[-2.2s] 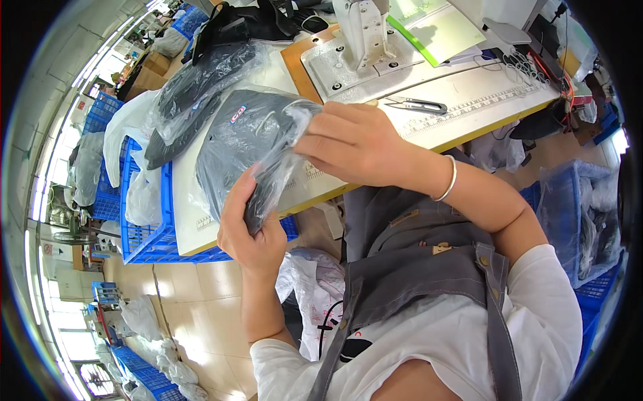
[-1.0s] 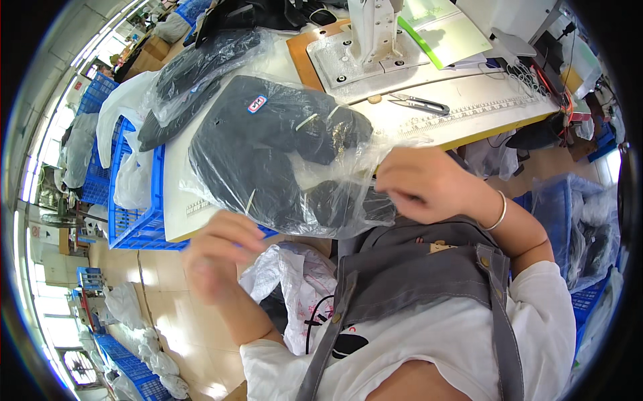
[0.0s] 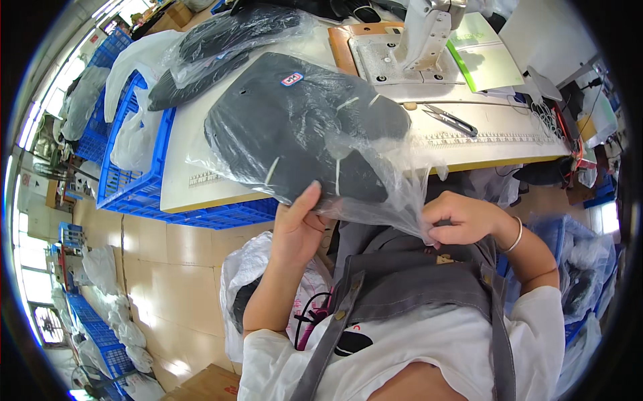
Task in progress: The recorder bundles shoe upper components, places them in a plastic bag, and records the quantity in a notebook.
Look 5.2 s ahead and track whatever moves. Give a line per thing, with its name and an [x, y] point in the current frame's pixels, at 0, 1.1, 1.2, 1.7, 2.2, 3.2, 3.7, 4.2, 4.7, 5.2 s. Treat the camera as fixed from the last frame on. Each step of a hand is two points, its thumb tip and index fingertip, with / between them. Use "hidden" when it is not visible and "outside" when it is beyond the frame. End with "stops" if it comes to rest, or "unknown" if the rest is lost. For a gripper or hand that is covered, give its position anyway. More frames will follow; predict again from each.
clear plastic bag with label: [311, 140] [318, 130] [314, 128] [308, 119] [317, 143] [214, 164] [198, 154] [186, 172] stops
bundle of black shoe uppers: [299, 128] [295, 117] [293, 118] [286, 113] [310, 138] [401, 141] [264, 37] [268, 124] [323, 144] [336, 150]
left hand: [300, 186]/[310, 170] [289, 158]/[310, 149] [293, 160]/[313, 152] [175, 150]/[180, 156] [218, 109]/[218, 135] [117, 161]/[116, 171] [262, 132]/[256, 102] [148, 130]/[157, 117] [326, 225]/[327, 136] [319, 146]/[311, 102]
right hand: [439, 236]/[435, 239] [387, 181]/[359, 154] [375, 180]/[339, 156] [361, 145]/[326, 118] [396, 175]/[363, 146] [504, 105]/[480, 75] unknown

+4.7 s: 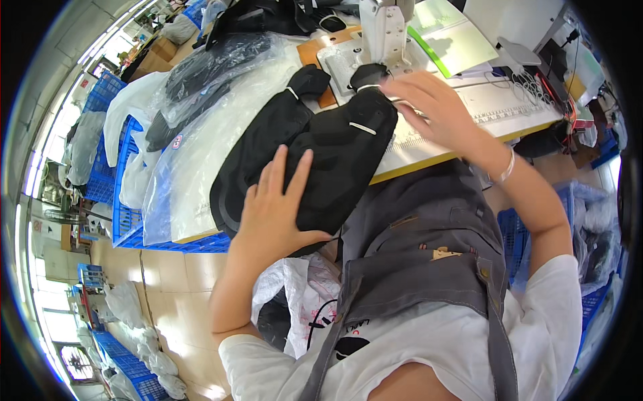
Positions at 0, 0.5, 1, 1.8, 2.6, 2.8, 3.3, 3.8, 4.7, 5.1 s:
bundle of black shoe uppers: [306, 160] [319, 164] [297, 149] [269, 151] [251, 157] [244, 155] [252, 155] [264, 144] stops
left hand: [322, 236]/[308, 153] [300, 164]/[287, 123] [303, 140]/[307, 123] [254, 175]/[283, 136] [218, 197]/[238, 150] [212, 199]/[238, 147] [216, 200]/[231, 154] [219, 195]/[244, 144] [223, 186]/[252, 143] [221, 187]/[252, 142]
right hand: [406, 111]/[389, 94] [344, 195]/[334, 203] [315, 173]/[334, 150] [319, 169]/[299, 131] [304, 186]/[285, 148] [303, 188]/[278, 167] [301, 201]/[300, 172] [325, 159]/[308, 158] [311, 191]/[294, 155] [318, 184]/[293, 151]

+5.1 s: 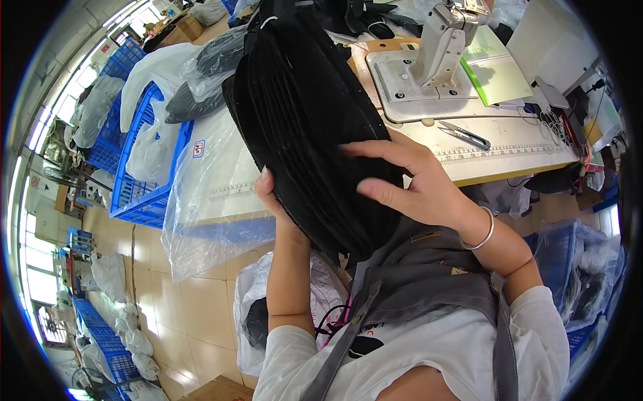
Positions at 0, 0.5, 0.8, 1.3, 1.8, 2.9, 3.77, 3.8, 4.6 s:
bundle of black shoe uppers: [311, 135] [311, 136] [311, 135] [311, 136] [310, 137] [328, 133] [342, 134] stops
left hand: [256, 172]/[293, 131] [260, 171]/[293, 131] [261, 171]/[293, 129] [261, 169]/[293, 128] [261, 169]/[293, 128] [286, 155]/[321, 126] [301, 150]/[338, 133] [303, 150]/[339, 133] [323, 150]/[341, 126]
right hand: [367, 185]/[351, 147] [363, 196]/[352, 153] [375, 186]/[351, 156] [374, 190]/[347, 160] [374, 194]/[349, 166] [389, 184]/[375, 161] [388, 177]/[379, 163] [387, 177]/[378, 161] [387, 184]/[380, 165]

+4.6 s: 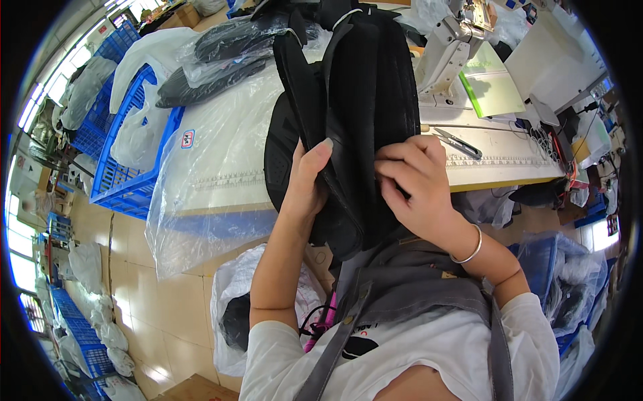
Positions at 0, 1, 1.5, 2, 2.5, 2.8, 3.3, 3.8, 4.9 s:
bundle of black shoe uppers: [347, 130] [347, 145] [362, 131] [372, 137] [356, 122] [362, 132] [371, 140] [367, 140] [420, 115]
left hand: [323, 144]/[340, 123] [345, 144]/[334, 112] [370, 147]/[318, 97] [300, 123]/[330, 109] [262, 141]/[312, 113] [277, 135]/[315, 112] [327, 130]/[328, 99] [336, 135]/[326, 102] [401, 201]/[374, 112]
right hand: [383, 184]/[378, 164] [397, 168]/[380, 145] [368, 189]/[372, 144] [371, 170]/[364, 164] [330, 189]/[341, 157] [363, 175]/[369, 113] [382, 161]/[379, 150] [376, 154]/[379, 157] [396, 160]/[402, 108]

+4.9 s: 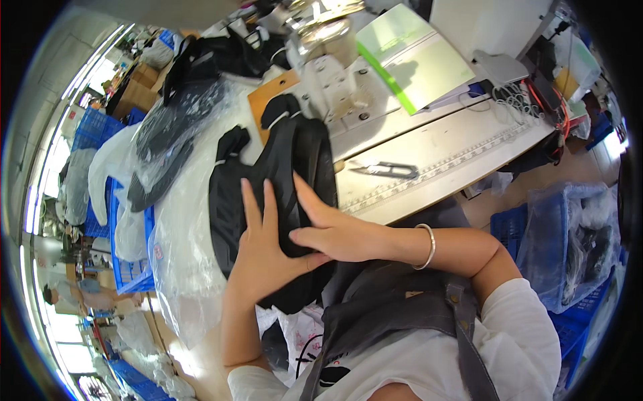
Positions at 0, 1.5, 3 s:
bundle of black shoe uppers: [276, 206] [298, 184] [298, 184]
green-spined notebook: [414, 60] [407, 94] [402, 93]
pen: hidden [457, 156] [522, 145]
left hand: [322, 260]/[268, 184] [383, 157]/[390, 135] [452, 164]/[447, 123]
right hand: [295, 233]/[292, 167] [449, 159]/[456, 150] [511, 145]/[506, 132]

